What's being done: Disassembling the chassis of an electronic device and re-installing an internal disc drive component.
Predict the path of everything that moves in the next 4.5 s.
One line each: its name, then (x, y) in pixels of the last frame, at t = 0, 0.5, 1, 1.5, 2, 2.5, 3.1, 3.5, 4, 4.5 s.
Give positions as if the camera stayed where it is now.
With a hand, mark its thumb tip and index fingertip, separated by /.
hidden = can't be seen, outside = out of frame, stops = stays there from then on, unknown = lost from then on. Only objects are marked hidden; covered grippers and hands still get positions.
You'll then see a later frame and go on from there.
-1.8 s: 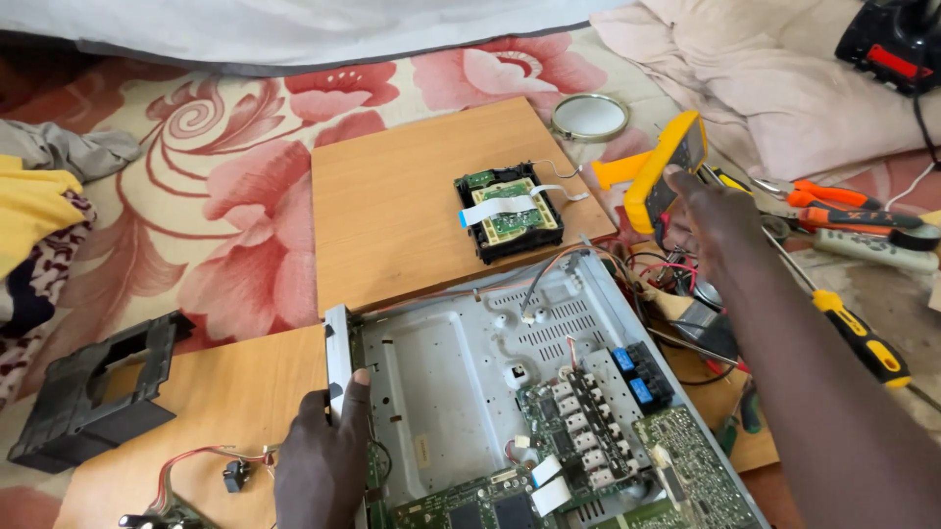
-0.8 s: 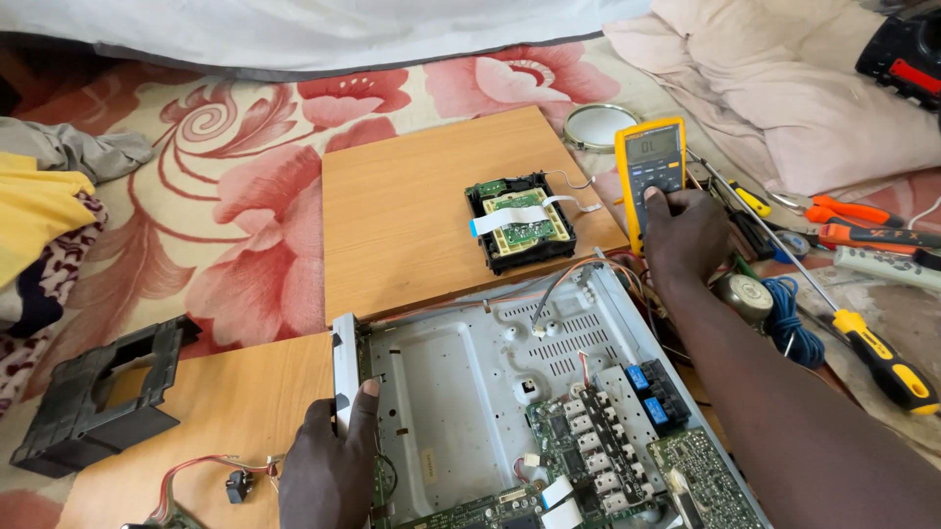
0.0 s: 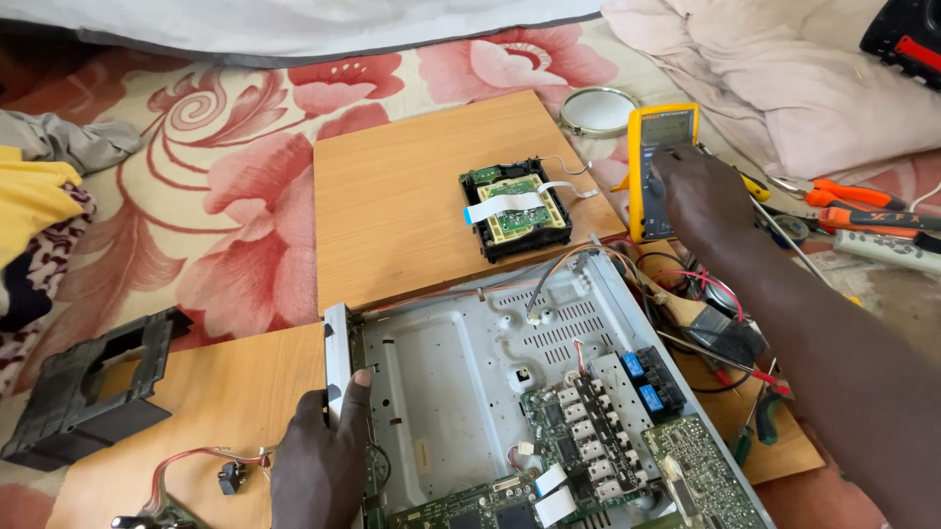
black disc drive with ribbon cables: (516, 210) (516, 210) (516, 210) (509, 200) (498, 288) (463, 332) (436, 328) (447, 330) (473, 329) (452, 343)
left hand: (360, 371)/(351, 421) (333, 370)/(351, 419) (338, 372)/(351, 418) (342, 370)/(353, 417) (317, 368)/(325, 340) (363, 371)/(365, 379) (336, 387)/(365, 388) (363, 382)/(370, 394) (276, 390)/(310, 399) (323, 379)/(333, 383)
right hand: (677, 185)/(663, 170) (655, 192)/(655, 177) (533, 231)/(565, 209) (472, 234)/(545, 195) (628, 266)/(504, 328) (585, 320)/(506, 387) (599, 314)/(488, 353) (525, 344)/(495, 327) (540, 328)/(529, 304) (509, 343)/(516, 303)

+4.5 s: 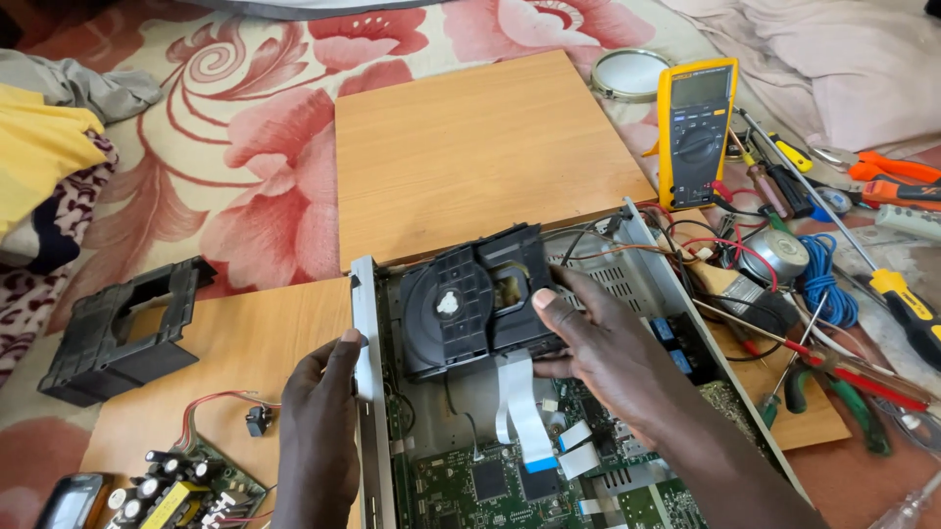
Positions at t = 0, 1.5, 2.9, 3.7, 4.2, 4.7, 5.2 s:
black disc drive with ribbon cables: (479, 301) (464, 313) (519, 264) (459, 295) (461, 308) (460, 310) (455, 315)
left hand: (351, 330)/(358, 337) (355, 335)/(369, 334) (352, 328)/(367, 331) (309, 325)/(368, 327) (303, 326)/(364, 325) (315, 323)/(362, 326) (354, 329)/(357, 304)
right hand: (543, 298)/(546, 263) (472, 389)/(440, 263) (572, 271)/(557, 264) (477, 356)/(454, 249) (480, 381)/(438, 264) (474, 382)/(435, 269) (459, 390)/(422, 276)

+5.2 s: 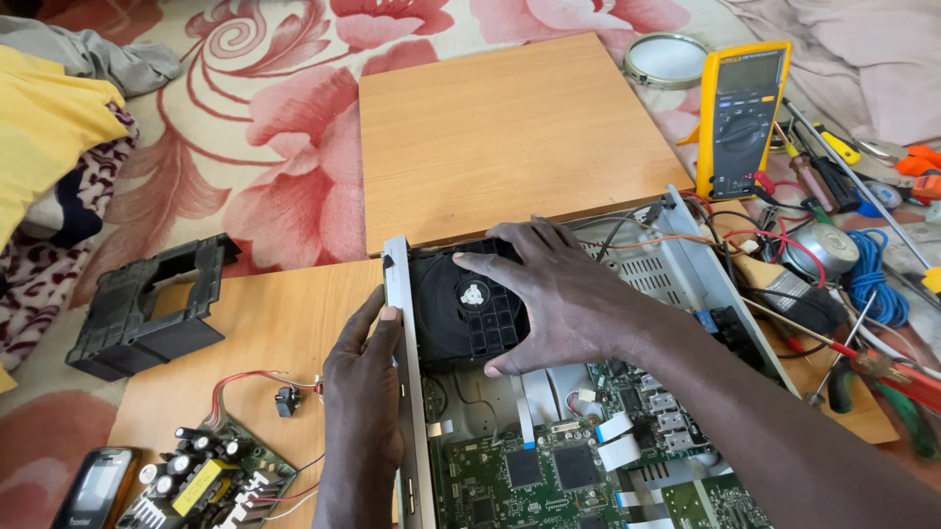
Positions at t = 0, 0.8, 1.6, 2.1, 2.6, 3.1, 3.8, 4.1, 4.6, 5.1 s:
left hand: (393, 311)/(393, 286) (391, 311)/(393, 285) (395, 312)/(393, 287) (394, 312)/(394, 287) (404, 306)/(399, 299) (413, 306)/(405, 302) (417, 289)/(433, 329) (410, 280)/(439, 279) (405, 276)/(423, 291) (405, 275)/(425, 294)
right hand: (496, 377)/(460, 259) (485, 370)/(457, 257) (491, 371)/(463, 257) (479, 374)/(455, 256) (485, 374)/(452, 264) (487, 320)/(466, 240) (500, 385)/(464, 252) (493, 377)/(464, 257) (483, 377)/(457, 263) (495, 375)/(463, 266)

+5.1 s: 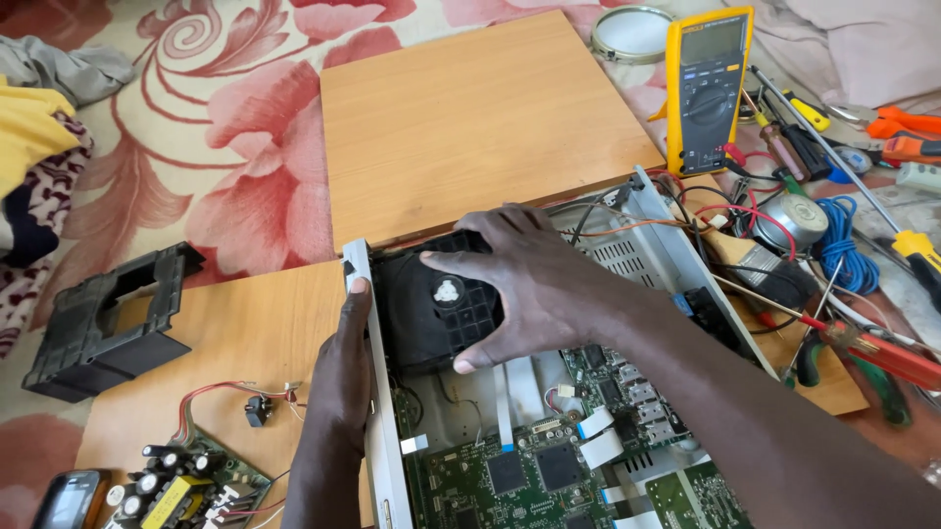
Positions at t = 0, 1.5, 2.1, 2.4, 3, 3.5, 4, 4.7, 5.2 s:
black disc drive with ribbon cables: (466, 297) (471, 295) (468, 298) (463, 299) (460, 303) stops
left hand: (360, 277)/(390, 294) (345, 283)/(390, 303) (345, 280)/(379, 304) (346, 283)/(388, 302) (346, 282)/(386, 302) (346, 282)/(384, 299) (347, 282)/(387, 296) (342, 285)/(390, 301) (345, 289)/(364, 287)
right hand: (466, 372)/(428, 262) (470, 369)/(434, 259) (469, 372)/(431, 263) (463, 375)/(427, 264) (455, 377)/(422, 267) (452, 377)/(420, 267) (442, 380)/(412, 268) (447, 384)/(408, 273) (446, 257)/(443, 219)

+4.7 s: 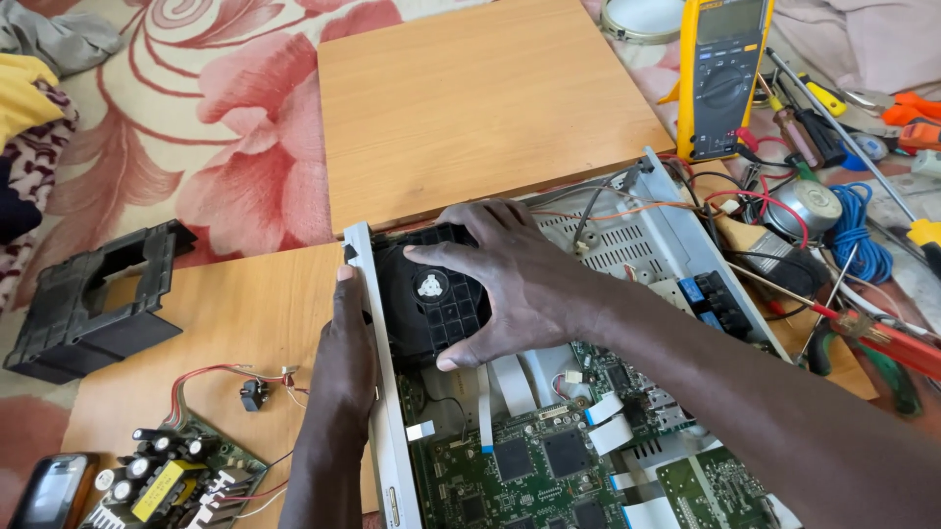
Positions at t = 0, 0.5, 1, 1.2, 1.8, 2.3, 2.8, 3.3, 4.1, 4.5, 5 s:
left hand: (342, 265)/(391, 284) (345, 269)/(363, 269) (353, 273)/(358, 268) (356, 268)/(358, 265) (342, 270)/(363, 272) (343, 269)/(369, 269) (342, 269)/(385, 273) (341, 269)/(386, 282) (412, 285)/(378, 267) (489, 326)/(383, 223) (497, 349)/(430, 254)
right hand: (450, 371)/(410, 255) (454, 237)/(448, 199) (458, 212)/(433, 202) (457, 210)/(429, 196) (569, 302)/(557, 260) (502, 381)/(511, 295) (510, 372)/(500, 330) (548, 337)/(545, 322) (648, 269)/(669, 229) (645, 276)/(663, 238) (580, 305)/(565, 272)

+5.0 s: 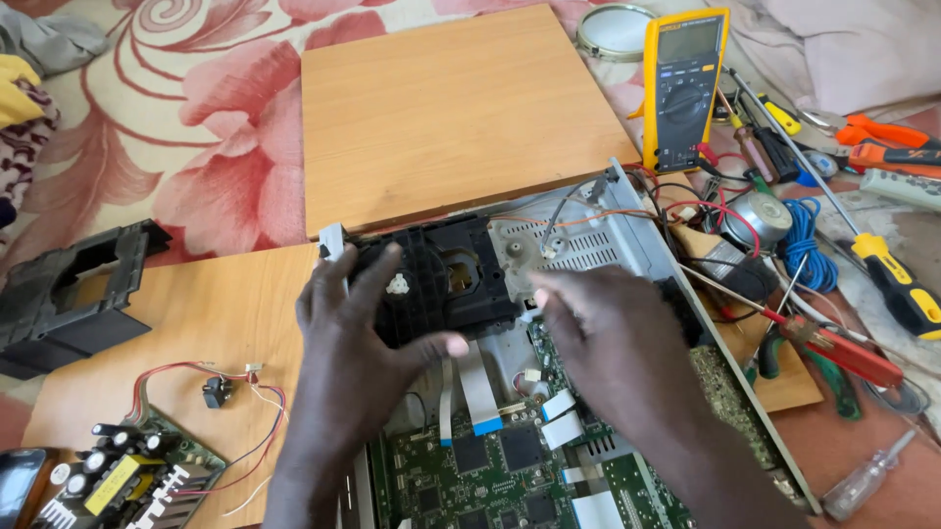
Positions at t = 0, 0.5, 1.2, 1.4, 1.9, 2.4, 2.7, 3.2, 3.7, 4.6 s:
left hand: (460, 346)/(398, 253) (335, 268)/(346, 230) (365, 270)/(340, 244) (368, 274)/(324, 245) (374, 275)/(319, 248) (322, 277)/(314, 293) (354, 280)/(348, 346) (370, 279)/(355, 341) (384, 276)/(362, 261) (498, 201)/(458, 244)
right hand: (539, 303)/(527, 271) (524, 319)/(514, 288) (517, 322)/(511, 291) (519, 317)/(508, 282) (526, 330)/(507, 276) (581, 258)/(564, 221) (647, 236)/(656, 215) (625, 251)/(652, 212) (616, 256)/(656, 205) (608, 259)/(649, 208)

